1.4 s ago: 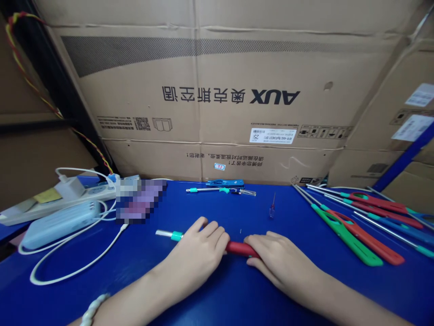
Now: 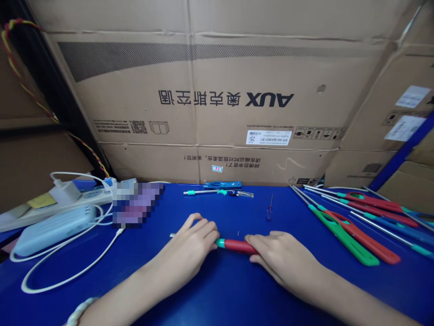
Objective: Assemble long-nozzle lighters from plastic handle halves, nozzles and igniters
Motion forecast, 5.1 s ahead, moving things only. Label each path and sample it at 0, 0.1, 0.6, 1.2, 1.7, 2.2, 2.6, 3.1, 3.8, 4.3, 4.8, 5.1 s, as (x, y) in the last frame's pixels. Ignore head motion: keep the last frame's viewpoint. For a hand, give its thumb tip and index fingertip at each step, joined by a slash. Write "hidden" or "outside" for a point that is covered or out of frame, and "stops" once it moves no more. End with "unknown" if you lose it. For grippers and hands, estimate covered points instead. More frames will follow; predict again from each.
red long-nozzle lighter: (232, 244) (232, 243) (230, 249) (229, 253) (227, 255) (226, 254) (216, 242) (208, 261) stops
tiny metal screw: (237, 233) (237, 233) (237, 233) (237, 233) (237, 233) (237, 233) (237, 233) (237, 233) hidden hidden (240, 255) (240, 253)
left hand: (217, 237)/(217, 246) (218, 240)/(217, 248) (218, 246)/(215, 255) (218, 249)/(215, 255) (219, 252)/(215, 261) (220, 252)/(214, 258) (215, 247)/(216, 242) (220, 263)/(224, 264) (224, 262)/(231, 255) (226, 272)/(229, 264) (224, 266)/(227, 264) (225, 265)/(227, 262)
right hand: (252, 254)/(249, 248) (251, 255)/(248, 247) (254, 248)/(241, 240) (250, 255)/(239, 244) (259, 256)/(239, 243) (245, 261)/(236, 246) (246, 253)/(249, 251) (249, 231)/(239, 232) (245, 242)/(247, 246) (250, 248)/(250, 254) (239, 250)/(243, 260) (240, 250)/(245, 260)

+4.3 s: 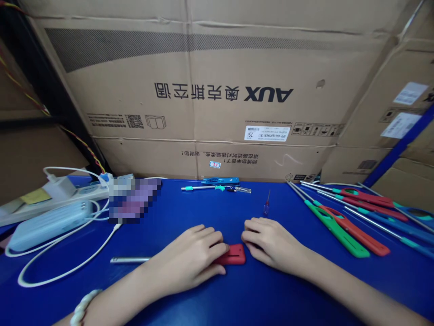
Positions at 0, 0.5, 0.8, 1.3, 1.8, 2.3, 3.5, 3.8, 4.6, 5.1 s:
small purple-handled screwdriver: (267, 204) (267, 204) (267, 204) (267, 204) (267, 204) (267, 204) (257, 224) (257, 224) (257, 216) (256, 221)
right hand: (247, 242)/(247, 248) (236, 245)/(240, 254) (237, 244)/(242, 253) (240, 248)/(244, 255) (244, 247)/(243, 251) (247, 250)/(242, 259) (262, 218)/(257, 222) (261, 218)/(256, 222) (260, 207)/(257, 209) (261, 214)/(256, 217)

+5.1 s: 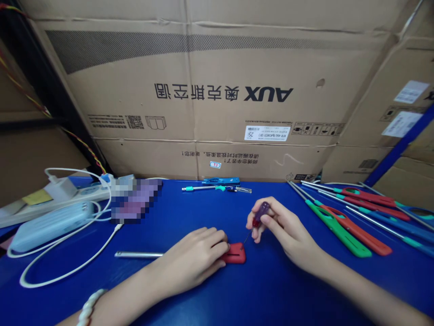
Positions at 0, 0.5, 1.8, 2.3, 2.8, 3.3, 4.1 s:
small purple-handled screwdriver: (257, 221) (255, 230) (251, 226) (247, 233) (246, 230) stops
right hand: (261, 213)/(257, 216) (250, 234)/(244, 225) (245, 229)/(235, 217) (247, 239)/(230, 224) (251, 228)/(230, 216) (248, 231)/(231, 224) (247, 229)/(230, 215)

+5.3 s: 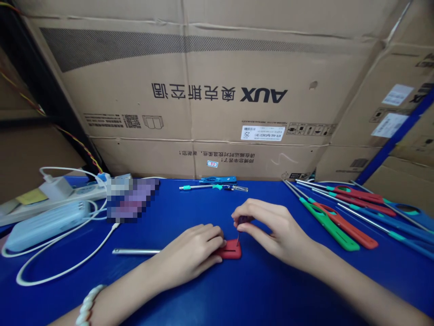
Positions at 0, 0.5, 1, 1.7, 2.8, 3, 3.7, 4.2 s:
red long-nozzle lighter: (202, 251) (202, 251) (202, 255) (203, 246) (206, 242) (206, 242) (213, 238) (208, 239)
small purple-handled screwdriver: (242, 224) (243, 224) (245, 222) (244, 225) (245, 218) (247, 219) (253, 209) (263, 234)
left hand: (221, 255)/(223, 252) (220, 255)/(222, 253) (222, 258)/(222, 256) (221, 251)/(225, 250) (212, 249)/(229, 247) (213, 248)/(229, 247) (216, 244)/(234, 238) (202, 218)/(216, 212)
right hand: (241, 224)/(233, 223) (238, 225)/(238, 225) (236, 226)/(235, 220) (242, 229)/(242, 229) (246, 217)/(236, 216) (247, 218)/(244, 223) (256, 206)/(243, 200) (219, 262)/(220, 243)

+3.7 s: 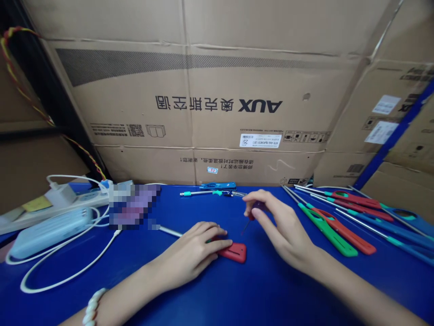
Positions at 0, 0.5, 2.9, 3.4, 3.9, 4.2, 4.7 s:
red long-nozzle lighter: (214, 244) (210, 246) hidden (304, 220) stops
small purple-handled screwdriver: (252, 216) (262, 240) hidden (262, 197) (261, 195) (264, 199) (268, 201)
left hand: (217, 250)/(234, 244) (203, 224)/(216, 218) (208, 227)/(217, 227) (212, 189)/(214, 184) (213, 192)/(214, 188) (210, 197)/(214, 194) (210, 198)/(213, 196)
right hand: (254, 212)/(242, 207) (220, 268)/(220, 249) unknown

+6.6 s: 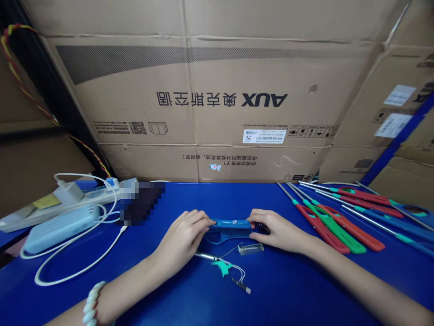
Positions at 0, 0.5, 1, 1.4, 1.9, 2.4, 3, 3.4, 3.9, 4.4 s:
small purple-handled screwdriver: (262, 226) (265, 227) (267, 220) (266, 211) (266, 202) stops
blue handle half with sticker: (228, 225) (223, 216) (219, 216) (222, 216) (224, 217) (228, 218) (231, 217) (231, 217) (231, 217) hidden
left hand: (207, 225)/(216, 227) (207, 214)/(212, 209) (184, 202)/(181, 192) (207, 217)/(212, 215) (218, 243)/(229, 229) (218, 238)/(226, 236) (225, 252)/(229, 259) (235, 219)/(236, 222) (238, 214)/(237, 221) (236, 212)/(238, 220)
right hand: (251, 234)/(245, 229) (251, 236)/(244, 225) (256, 220)/(250, 218) (254, 216)/(249, 213) (263, 214)/(256, 212) (249, 225)/(243, 220) (253, 228)/(251, 231) (256, 253)/(256, 249) (256, 255)/(258, 252) (256, 257)/(258, 252)

